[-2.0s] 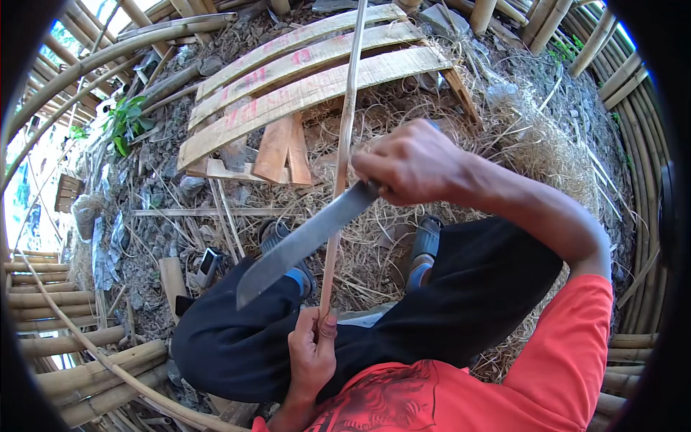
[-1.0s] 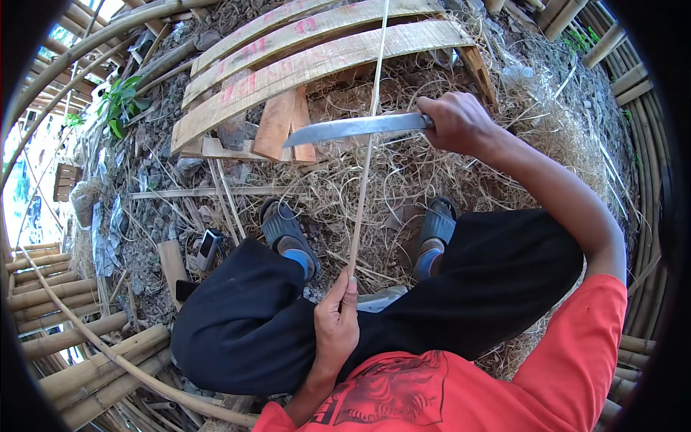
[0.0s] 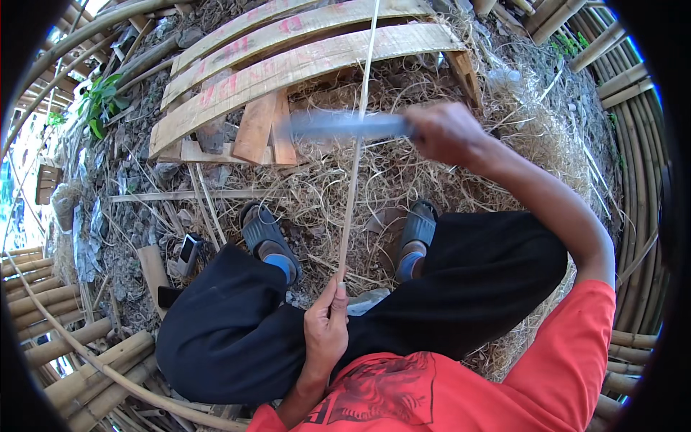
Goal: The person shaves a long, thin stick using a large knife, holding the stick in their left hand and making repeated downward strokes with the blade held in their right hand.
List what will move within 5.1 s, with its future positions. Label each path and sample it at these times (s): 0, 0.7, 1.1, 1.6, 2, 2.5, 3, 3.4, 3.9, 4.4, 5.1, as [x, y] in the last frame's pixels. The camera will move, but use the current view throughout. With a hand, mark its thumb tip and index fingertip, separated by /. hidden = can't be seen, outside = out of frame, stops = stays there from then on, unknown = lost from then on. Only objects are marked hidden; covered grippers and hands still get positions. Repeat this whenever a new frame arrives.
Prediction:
large steel knife with dark handle: [362, 125] [333, 152] [333, 136] [326, 189] [367, 72] [320, 112] [336, 108] [397, 52] [345, 82] [334, 81] [375, 94]
long thin bamboo stick: [354, 178] [338, 188] [329, 200] [321, 212] [322, 202] [262, 214] [105, 228] [303, 237] [326, 232] [320, 232] [358, 231]
left hand: [344, 288]/[340, 267] [326, 296]/[323, 275] [317, 310]/[319, 290] [315, 314]/[315, 293] [312, 317]/[309, 296] [267, 294]/[273, 274] [125, 284]/[127, 255] [298, 368]/[298, 352] [336, 408]/[344, 370] outside outside
right hand: [415, 123]/[411, 121] [388, 141]/[391, 139] [386, 127]/[389, 129] [378, 163]/[378, 164] [415, 91]/[421, 93] [380, 122]/[383, 118] [387, 121]/[394, 120] [390, 75]/[380, 94] [331, 121]/[352, 128] [324, 101]/[333, 117] [364, 132]/[362, 135]

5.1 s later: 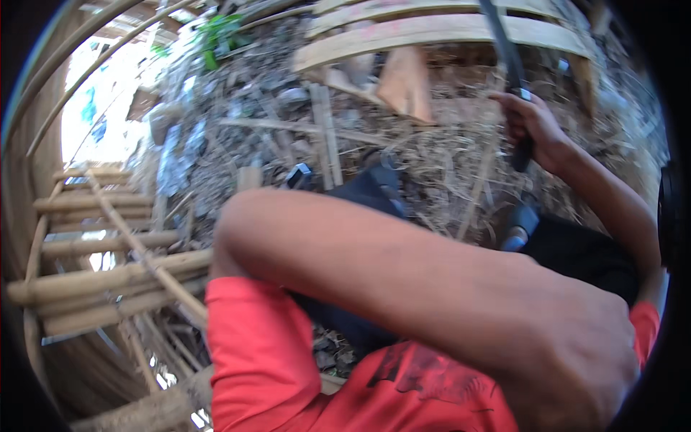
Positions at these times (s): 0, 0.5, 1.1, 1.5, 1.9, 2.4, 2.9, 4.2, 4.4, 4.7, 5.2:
large steel knife with dark handle: [511, 63] [516, 44] [543, 15] [568, 28] [476, 56] [472, 70] [527, 23] [479, 32] [464, 60] [460, 57] [484, 32]
long thin bamboo stick: [479, 184] [474, 188] [492, 161] [514, 165] [478, 73] [480, 80] [513, 96] [481, 68] [483, 73] [489, 73] [492, 68]
left hand: [503, 406]/[536, 399] outside [502, 79]/[504, 106] [539, 105]/[536, 115] [491, 78]/[490, 80] [490, 88]/[488, 85] [511, 121]/[501, 131] [489, 74]/[493, 89] [486, 73]/[494, 90] [494, 78]/[499, 97] [499, 76]/[501, 93]
right hand: [499, 92]/[495, 96] [497, 76]/[513, 91] [525, 32]/[527, 42] [552, 38]/[551, 51] [527, 77]/[531, 72] [530, 73]/[531, 65] [561, 53]/[559, 56] [530, 63]/[531, 61] [524, 81]/[524, 77] [521, 83]/[523, 77] [538, 66]/[536, 61]

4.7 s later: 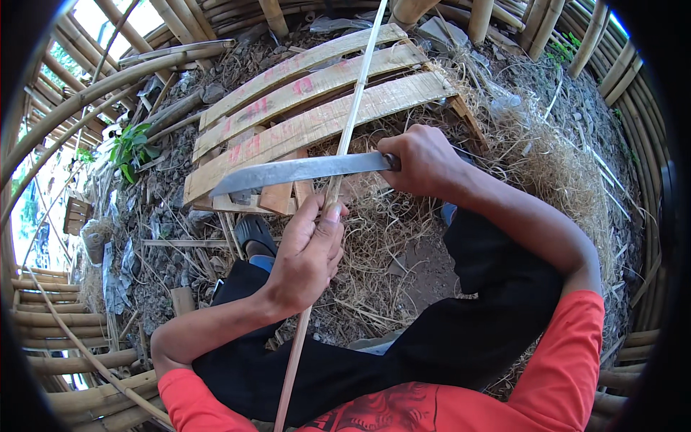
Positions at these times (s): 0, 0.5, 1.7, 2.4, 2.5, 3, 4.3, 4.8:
large steel knife with dark handle: [326, 166] [347, 129] [327, 221] [338, 214] [346, 204] [374, 141] [407, 48] [403, 55]
long thin bamboo stick: [333, 194] [331, 193] [320, 208] [345, 232] [352, 232] [367, 221] [376, 232] [389, 233]
left hand: [335, 202]/[349, 211] [335, 201]/[348, 210] [324, 329]/[338, 332] [344, 339]/[351, 341] [347, 339]/[354, 343] [353, 347]/[359, 350] [353, 379]/[362, 382] [360, 385]/[367, 389]
right hand: [391, 168]/[393, 160] [407, 141]/[406, 135] [387, 189]/[388, 180] [395, 187]/[388, 175] [408, 182]/[394, 164] [421, 134]/[421, 129] [444, 55]/[451, 54] [443, 55]/[450, 54]

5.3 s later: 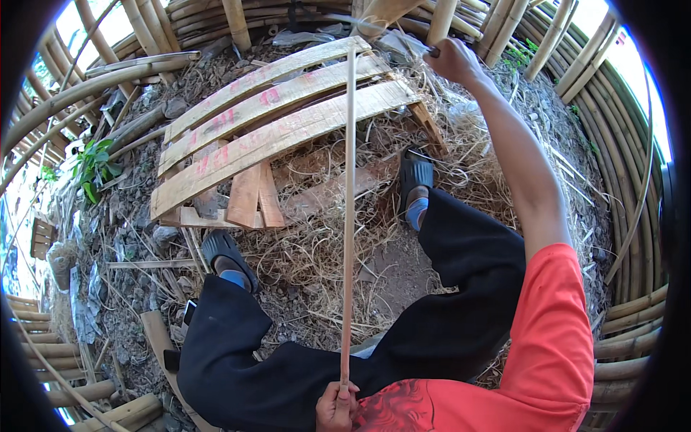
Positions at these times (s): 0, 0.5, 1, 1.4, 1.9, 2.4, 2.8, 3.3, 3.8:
large steel knife with dark handle: [391, 33] [398, 85] [401, 87] [429, 95] [507, 91] [328, 109] [352, 123] [365, 132] [346, 130]
long thin bamboo stick: [349, 232] [324, 242] [332, 241] [330, 244] [329, 252] [305, 241] [271, 249] [282, 254] [295, 251]
left hand: [345, 388]/[357, 390] [325, 348]/[339, 343] [334, 346]/[341, 339] [333, 348]/[340, 340] [332, 340]/[333, 337] [315, 324]/[317, 315] [287, 322]/[283, 313] [294, 322]/[290, 303] [306, 319]/[300, 300]
right hand: [423, 54]/[432, 56] [401, 100]/[408, 103] [422, 110]/[433, 98] [457, 119]/[460, 106] [496, 98]/[503, 97] [379, 120]/[386, 109] [385, 149]/[398, 148] [386, 162]/[398, 159] [367, 158]/[375, 148]

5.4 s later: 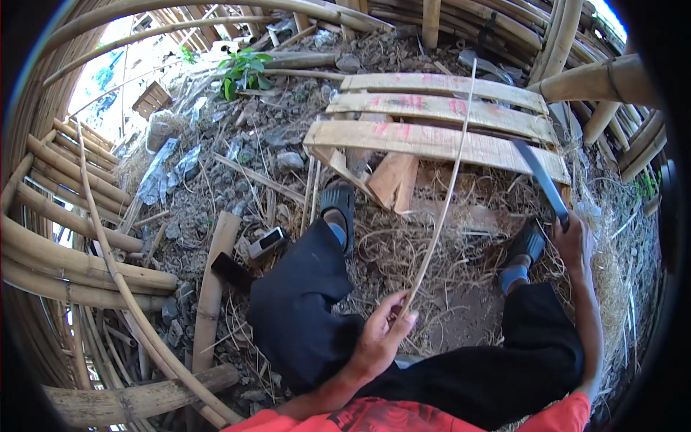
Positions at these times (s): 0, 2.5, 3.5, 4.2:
large steel knife with dark handle: [546, 184] [539, 184] [565, 190] [378, 344]
long thin bamboo stick: [439, 227] [429, 245] [438, 293] [367, 327]
right hand: [557, 224]/[564, 223] [560, 221]/[569, 217] [564, 245]/[572, 237] [409, 369]/[424, 364]

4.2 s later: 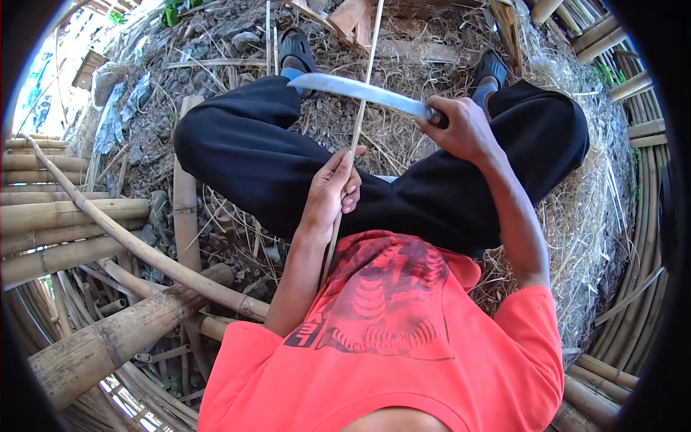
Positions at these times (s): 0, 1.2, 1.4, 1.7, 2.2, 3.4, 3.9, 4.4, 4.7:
large steel knife with dark handle: [380, 96] [370, 116] [450, 23] [343, 143] [403, 39] [373, 30] [363, 71] [423, 16] [343, 117]
long thin bamboo stick: [357, 130] [359, 133] [374, 134] [359, 122] [358, 122] [340, 107] [348, 104] [365, 100] [359, 102]
left hand: [348, 154]/[364, 148] [356, 168]/[363, 177] [364, 176]/[369, 188] [351, 171]/[357, 181] [351, 174]/[358, 185] [339, 176]/[345, 178] [343, 175]/[345, 160] [344, 171]/[354, 158] [344, 169]/[346, 152]
right hand: [421, 118]/[434, 112] [422, 113]/[426, 111] [459, 63]/[466, 72] [394, 144]/[401, 138] [441, 61]/[446, 66] [407, 73]/[415, 72] [413, 73]/[415, 72] [412, 61]/[418, 68] [399, 113]/[401, 102]

